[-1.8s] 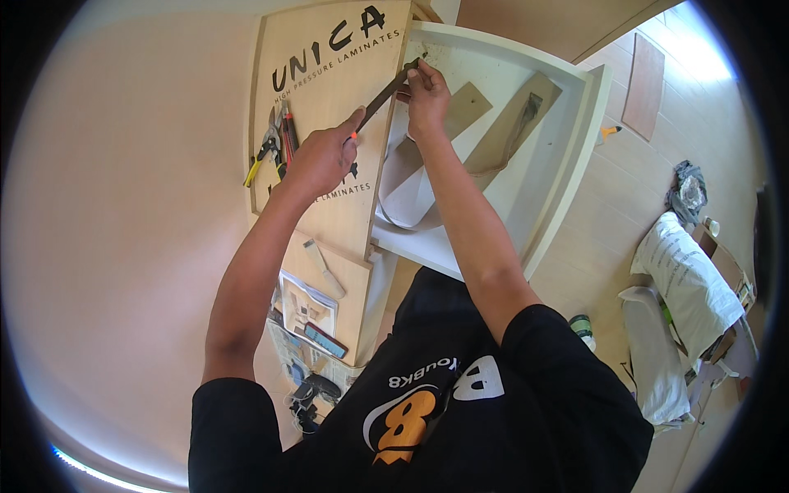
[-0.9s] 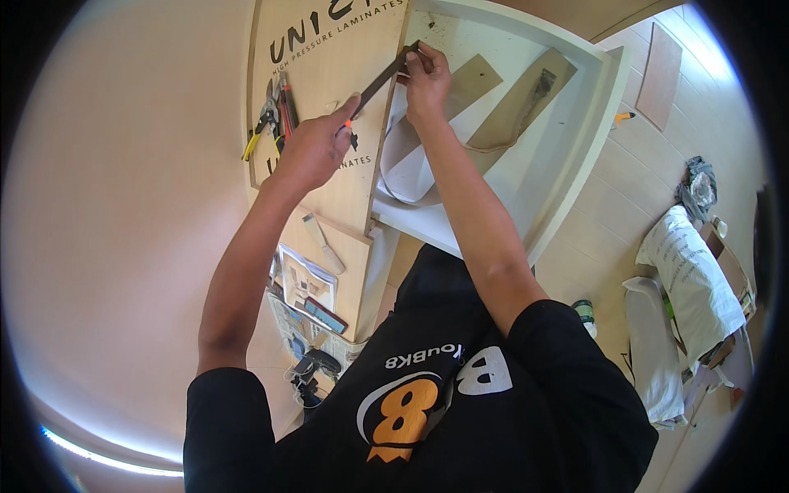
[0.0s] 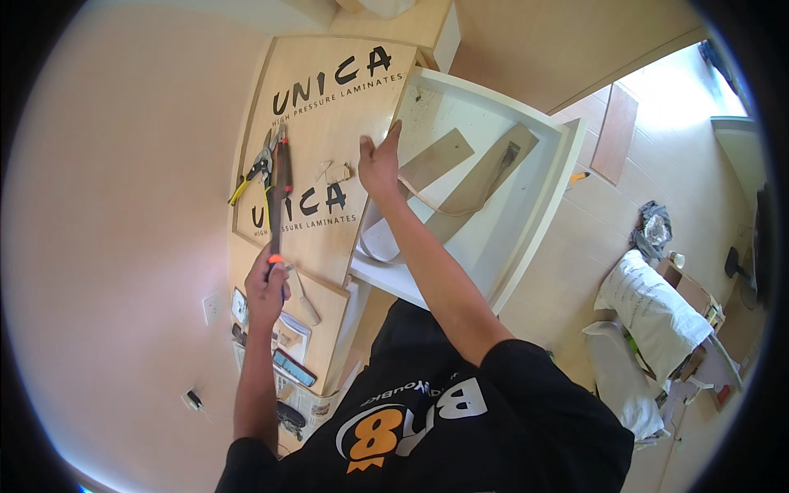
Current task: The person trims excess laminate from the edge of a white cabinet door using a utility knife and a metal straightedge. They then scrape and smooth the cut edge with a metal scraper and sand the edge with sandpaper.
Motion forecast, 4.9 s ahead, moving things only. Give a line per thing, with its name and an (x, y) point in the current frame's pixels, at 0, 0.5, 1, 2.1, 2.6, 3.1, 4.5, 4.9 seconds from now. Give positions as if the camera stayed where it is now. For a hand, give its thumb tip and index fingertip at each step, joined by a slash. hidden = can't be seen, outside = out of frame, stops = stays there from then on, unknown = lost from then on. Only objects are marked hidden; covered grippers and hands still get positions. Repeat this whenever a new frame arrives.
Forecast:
metal file with blue and orange handle: (275, 232) (260, 261) (260, 263) (262, 265) (264, 256) stops
left hand: (281, 266)/(277, 242) (273, 283)/(273, 272) (275, 286)/(266, 271) (275, 284)/(267, 271) (274, 277)/(263, 266) (270, 262)/(254, 253) (412, 94)/(395, 65) (440, 205)/(444, 172)
right hand: (366, 141)/(400, 125) (403, 71)/(423, 77) (437, 55)/(437, 60) (426, 54)/(437, 59) (414, 73)/(422, 81) (549, 119)/(544, 114) (533, 290)/(530, 294) (582, 234)/(571, 233)

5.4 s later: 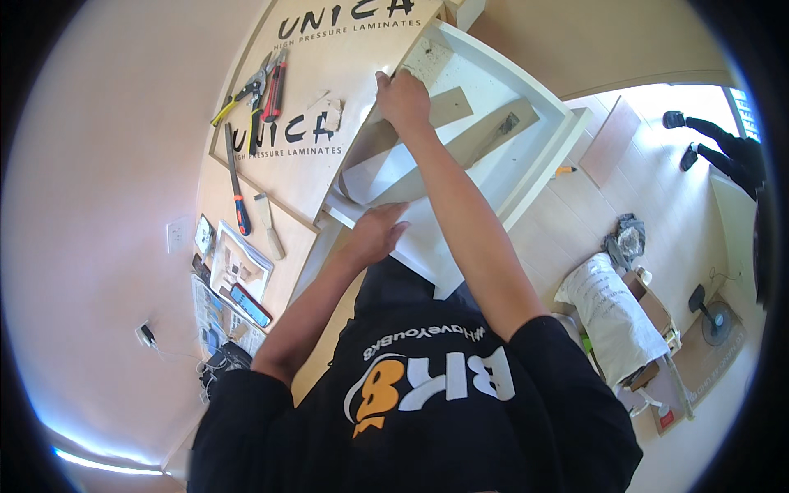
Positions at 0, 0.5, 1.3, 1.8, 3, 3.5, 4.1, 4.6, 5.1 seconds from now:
left hand: (404, 227)/(409, 203) (378, 231)/(375, 209) (344, 185)/(340, 154) (353, 202)/(345, 172) (351, 206)/(340, 173) (350, 204)/(336, 171) (343, 180)/(338, 175) (373, 218)/(373, 213) (378, 308)/(380, 308)
right hand: (382, 78)/(395, 85) (376, 132)/(383, 130) (347, 142)/(367, 129) (377, 121)/(382, 123) (396, 72)/(409, 71) (405, 59)/(415, 63) (356, 123)/(372, 139) (349, 169)/(356, 165) (346, 148)/(353, 160)

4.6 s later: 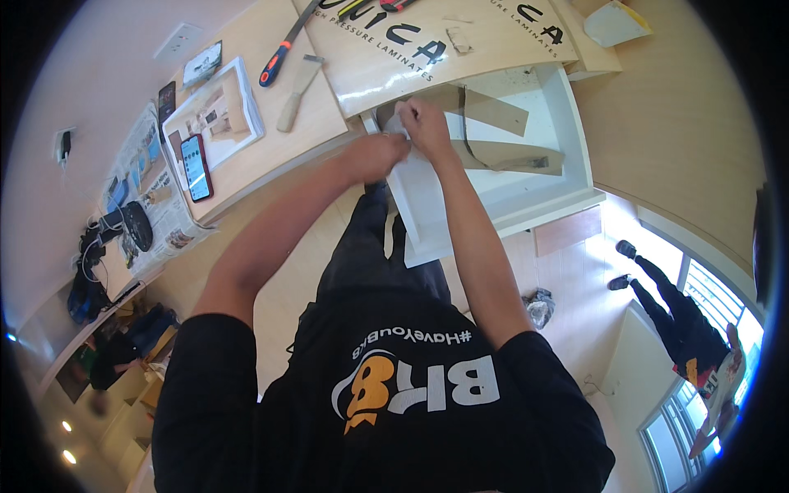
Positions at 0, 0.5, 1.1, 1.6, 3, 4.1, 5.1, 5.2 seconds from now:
left hand: (395, 154)/(397, 150) (315, 246)/(315, 247) (316, 262)/(312, 265) (303, 265)/(299, 268) (319, 205)/(314, 200) (318, 213)/(314, 207) (329, 205)/(330, 201) (331, 202)/(333, 198)
right hand: (404, 100)/(408, 102) (414, 83)/(410, 96) (440, 77)/(435, 88) (412, 92)/(410, 100) (456, 86)/(454, 95) (464, 69)/(497, 63) (385, 146)/(395, 141) (382, 133)/(392, 128)

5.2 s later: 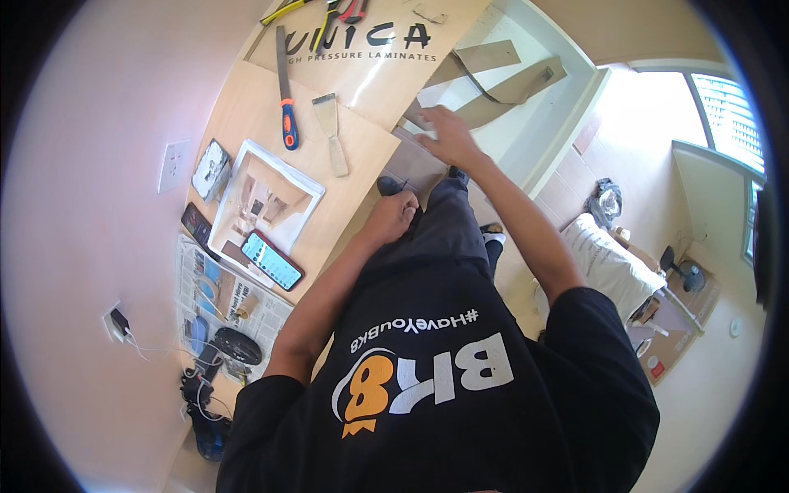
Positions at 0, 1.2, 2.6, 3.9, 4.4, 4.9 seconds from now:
left hand: (412, 213)/(411, 209) (473, 16)/outside outside outside outside outside
right hand: (419, 129)/(423, 120) (544, 156)/(523, 152) (559, 155)/(548, 150) (561, 163)/(553, 160) (555, 176)/(547, 174) (546, 191)/(538, 188)

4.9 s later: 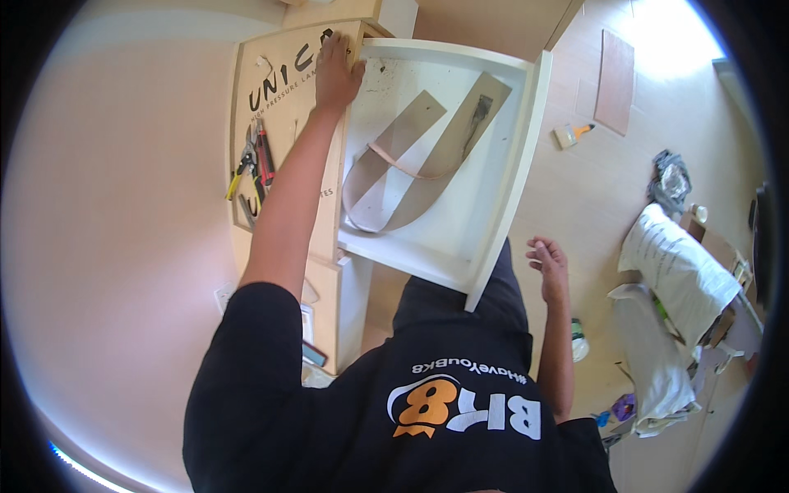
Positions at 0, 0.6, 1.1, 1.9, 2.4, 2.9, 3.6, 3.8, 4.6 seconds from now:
small crumpled beige scrap: (263, 64) (263, 64) (263, 64) (263, 64) (263, 64) (263, 64) (263, 64) (263, 64) (399, 108)
left hand: (363, 55)/(345, 37) (351, 96)/(343, 89) (348, 102)/(342, 96) (354, 75)/(346, 77) (364, 87)/(341, 64) (361, 118)/(332, 95) (359, 184)/(343, 160) (361, 181)/(348, 158) (354, 201)/(326, 182)
right hand: (539, 242)/(533, 238) (531, 255)/(527, 250) (530, 270)/(526, 267) (529, 289)/(527, 286) (535, 285)/(531, 283) (538, 279)/(537, 279) (315, 101)/(301, 62) (260, 81)/(265, 45) (385, 126)/(373, 115)

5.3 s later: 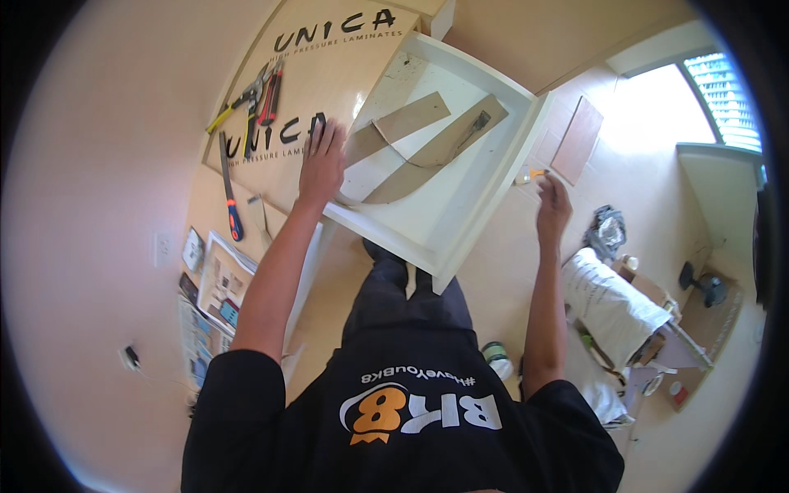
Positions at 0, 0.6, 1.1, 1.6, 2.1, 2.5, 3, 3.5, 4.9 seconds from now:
small crumpled beige scrap: (544, 176) hidden hidden (551, 204) stops
left hand: (343, 153)/(340, 127) (326, 174)/(324, 149) (371, 99)/(373, 77) (326, 188)/(319, 188) (348, 193)/(348, 191) (344, 297)/(354, 293) (338, 290)/(342, 281) (329, 300)/(331, 292) (278, 232)/(261, 219)
right hand: (546, 184)/(546, 176) (404, 71)/(402, 69) (543, 141)/(544, 135) (473, 165)/(470, 154) (350, 129)/(362, 130) (332, 177)/(344, 182) (366, 110)/(372, 115) (349, 167)/(360, 169) (289, 198)/(277, 190)

